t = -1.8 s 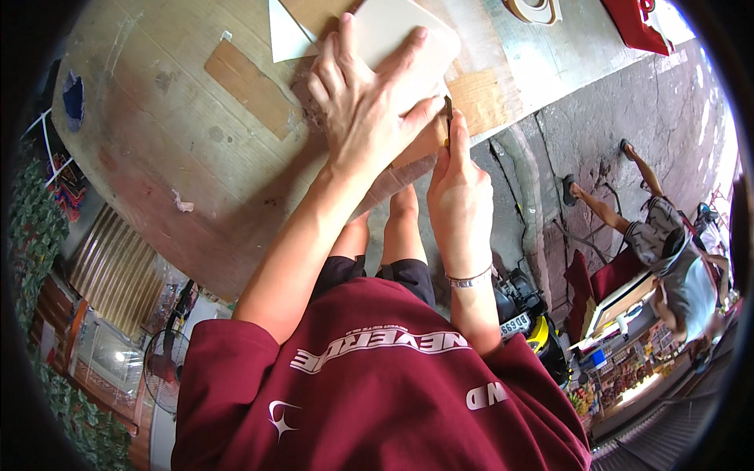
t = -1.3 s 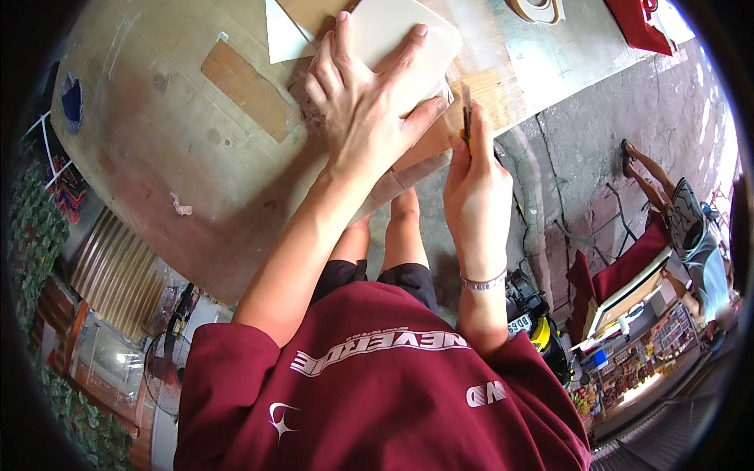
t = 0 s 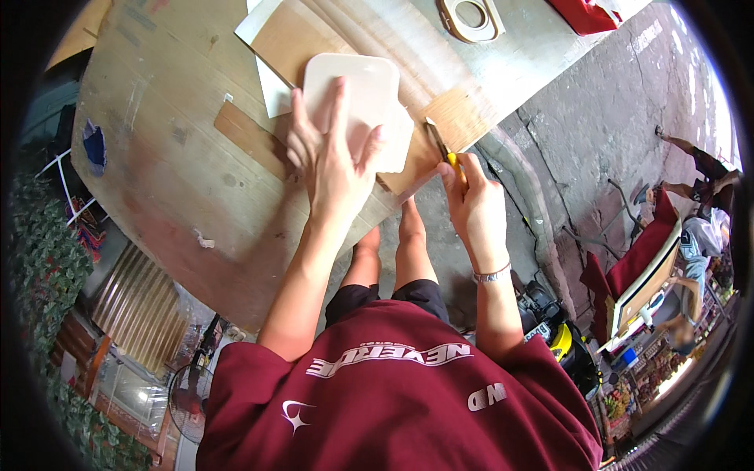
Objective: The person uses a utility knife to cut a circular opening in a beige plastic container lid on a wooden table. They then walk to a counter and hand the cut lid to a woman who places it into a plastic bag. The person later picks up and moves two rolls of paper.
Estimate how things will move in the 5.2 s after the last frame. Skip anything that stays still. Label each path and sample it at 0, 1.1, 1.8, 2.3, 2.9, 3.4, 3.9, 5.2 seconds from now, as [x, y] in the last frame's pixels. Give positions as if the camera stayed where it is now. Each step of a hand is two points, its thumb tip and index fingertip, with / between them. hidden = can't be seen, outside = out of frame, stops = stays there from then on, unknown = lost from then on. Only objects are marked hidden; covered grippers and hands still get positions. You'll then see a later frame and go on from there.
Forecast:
beige plastic container lid: [353, 108] [363, 90] [420, 171] [462, 360] [390, 404] [373, 417] [388, 410] [481, 428]
yellow utility knife: [451, 159] [454, 56] [460, 76] [460, 76] hidden hidden hidden hidden
left hand: [393, 134]/[341, 79] [383, 123]/[320, 86] [389, 221]/[398, 177] [448, 368]/[458, 367] [402, 418]/[402, 417] [415, 433]/[414, 429] [432, 417]/[429, 412] [504, 381]/[504, 380]
right hand: [440, 169]/[453, 166] [450, 77]/[463, 49] [516, 268]/[519, 258] [395, 369]/[397, 364] [387, 428]/[389, 426] [375, 435]/[372, 435] [384, 423]/[382, 423] [482, 441]/[483, 439]

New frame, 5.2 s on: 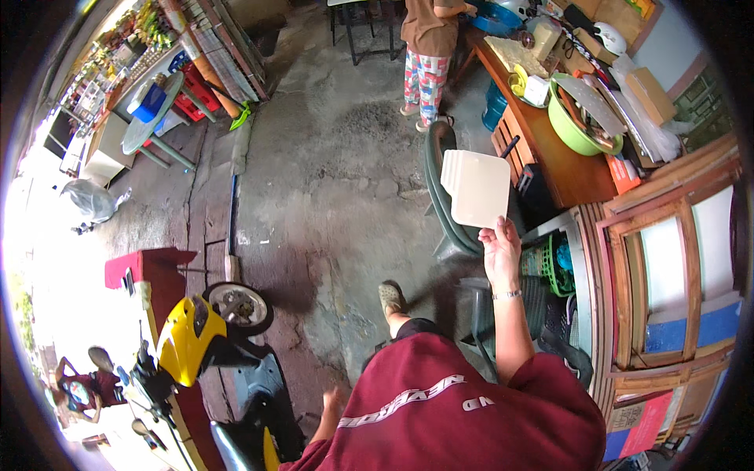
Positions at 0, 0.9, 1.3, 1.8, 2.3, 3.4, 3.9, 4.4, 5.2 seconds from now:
beige plastic container lid: [477, 188] [467, 89] [466, 72] [526, 47] stops
left hand: [341, 376]/[342, 380] [273, 133]/[274, 138] [330, 134]/[332, 134] [363, 86]/[360, 92] [381, 85]/[377, 91] [398, 92]/[392, 99] [409, 87]/[403, 93] stops
right hand: [500, 217]/[494, 217] [460, 79]/[460, 81] [469, 63]/[468, 63] [485, 58]/[485, 62] [446, 85]/[449, 93] [451, 154]/[449, 163] stops

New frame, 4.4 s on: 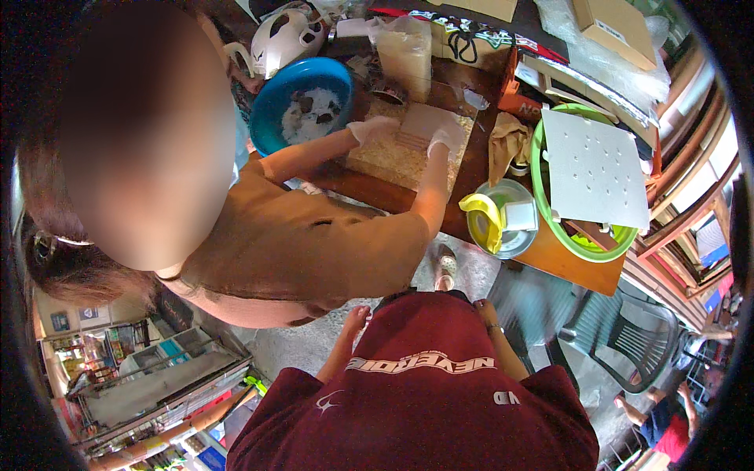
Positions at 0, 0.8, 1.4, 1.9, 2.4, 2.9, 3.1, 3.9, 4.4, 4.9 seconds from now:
left hand: [372, 304]/[372, 308] [371, 307]/[369, 311] [376, 309]/[374, 316] [375, 306]/[374, 309] [379, 306]/[377, 308] [373, 303]/[372, 307] [378, 303]/[377, 307] [377, 315]/[375, 319] [381, 320]/[377, 324] [371, 324]/[369, 327]

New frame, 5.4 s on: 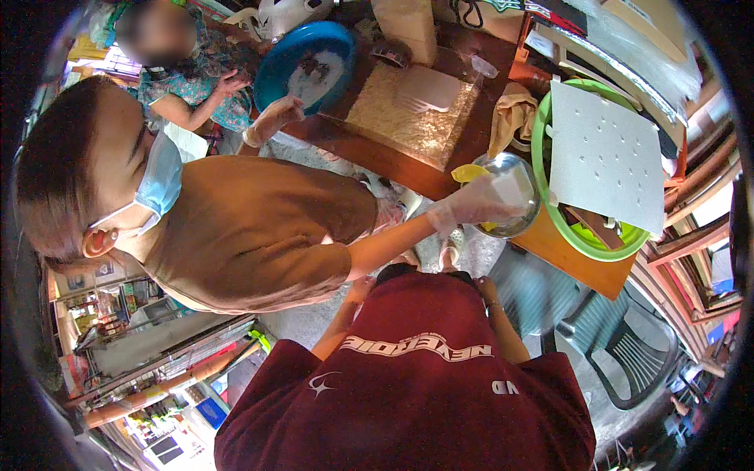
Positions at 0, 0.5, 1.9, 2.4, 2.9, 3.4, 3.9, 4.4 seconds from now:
left hand: [374, 278]/[372, 281] [375, 277]/[371, 278] [369, 291]/[370, 290] [369, 308]/[370, 308] [368, 292]/[367, 294] [382, 283]/[380, 282] [366, 280]/[360, 281] [413, 301]/[408, 294]
right hand: [468, 277]/[474, 281] [469, 283]/[472, 288] [461, 306]/[464, 308] [468, 335]/[475, 331] [462, 321]/[469, 318] [465, 319]/[468, 321] outside outside

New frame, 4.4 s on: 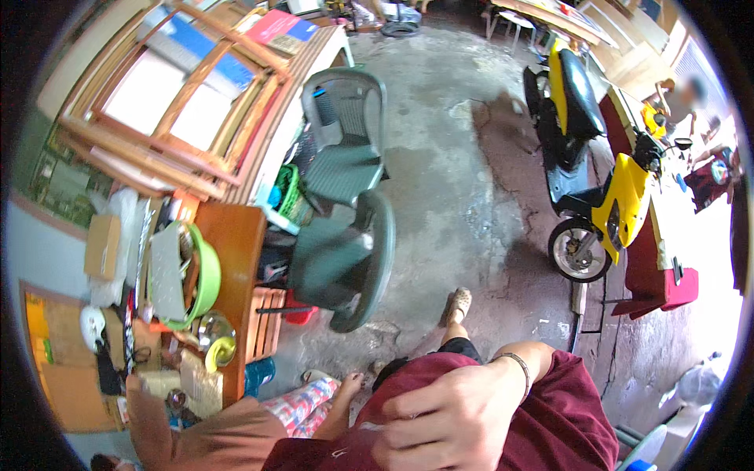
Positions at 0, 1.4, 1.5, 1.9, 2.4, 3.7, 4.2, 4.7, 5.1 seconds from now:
left hand: [364, 370]/[365, 374] [409, 105]/[410, 110] [411, 108]/[412, 113] [406, 83]/[405, 88] [398, 22]/[399, 25] [331, 31]/[333, 35] [351, 24]/[355, 25] [262, 49]/[266, 50] [259, 55]/[263, 56]
right hand: outside outside outside outside outside outside outside outside [252, 20]/[252, 23]

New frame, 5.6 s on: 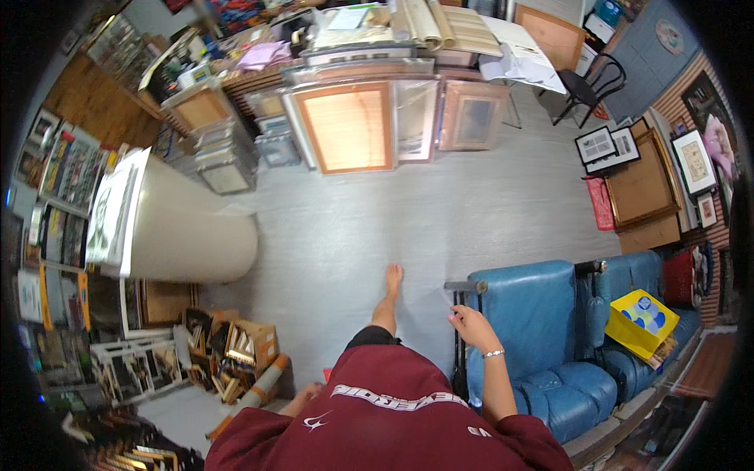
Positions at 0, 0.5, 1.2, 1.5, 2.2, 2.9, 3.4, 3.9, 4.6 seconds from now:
brown paper roll: [441, 21] [441, 21] [441, 21] [441, 21] [441, 21] [441, 21] [431, 26] [456, 22] [380, 3]
left hand: [322, 377]/[324, 381] [385, 158]/[383, 166] [449, 163]/[443, 172] [500, 103]/[500, 111] [521, 152]/[516, 162] [494, 163]/[492, 169] [514, 204]/[515, 208] [469, 160]/[470, 172] [394, 17]/[383, 31]
right hand: [448, 320]/[453, 310] [479, 282]/[480, 288] [551, 171]/[548, 178] [552, 144]/[551, 152] [562, 133]/[563, 140] [500, 68]/[497, 69] [426, 45]/[438, 44] [465, 37]/[462, 42] [406, 28]/[403, 39]

